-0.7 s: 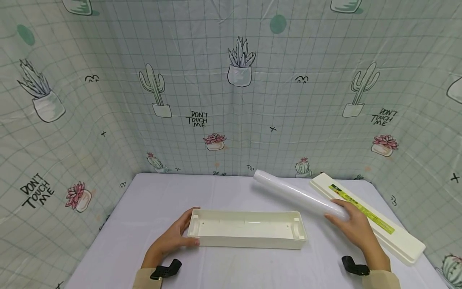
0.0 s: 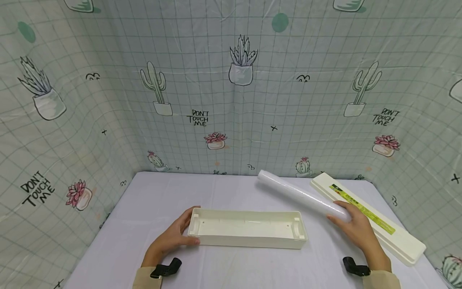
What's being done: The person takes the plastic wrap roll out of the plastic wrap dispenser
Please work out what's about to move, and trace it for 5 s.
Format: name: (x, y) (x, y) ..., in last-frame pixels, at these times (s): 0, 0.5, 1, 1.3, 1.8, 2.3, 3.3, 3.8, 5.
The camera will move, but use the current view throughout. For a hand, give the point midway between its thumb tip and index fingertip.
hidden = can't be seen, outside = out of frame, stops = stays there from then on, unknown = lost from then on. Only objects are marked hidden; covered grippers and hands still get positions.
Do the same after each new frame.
left hand: (203, 220) (203, 220) (203, 220) (203, 220) (204, 220) (203, 220) (204, 220) (203, 219) (194, 209)

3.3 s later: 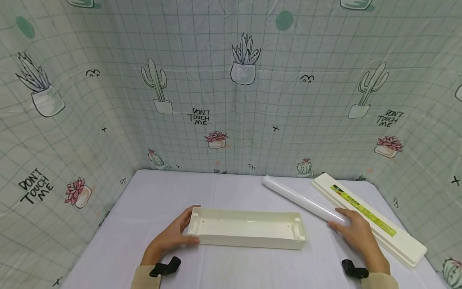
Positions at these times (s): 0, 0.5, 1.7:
left hand: (203, 219) (203, 219) (194, 208)

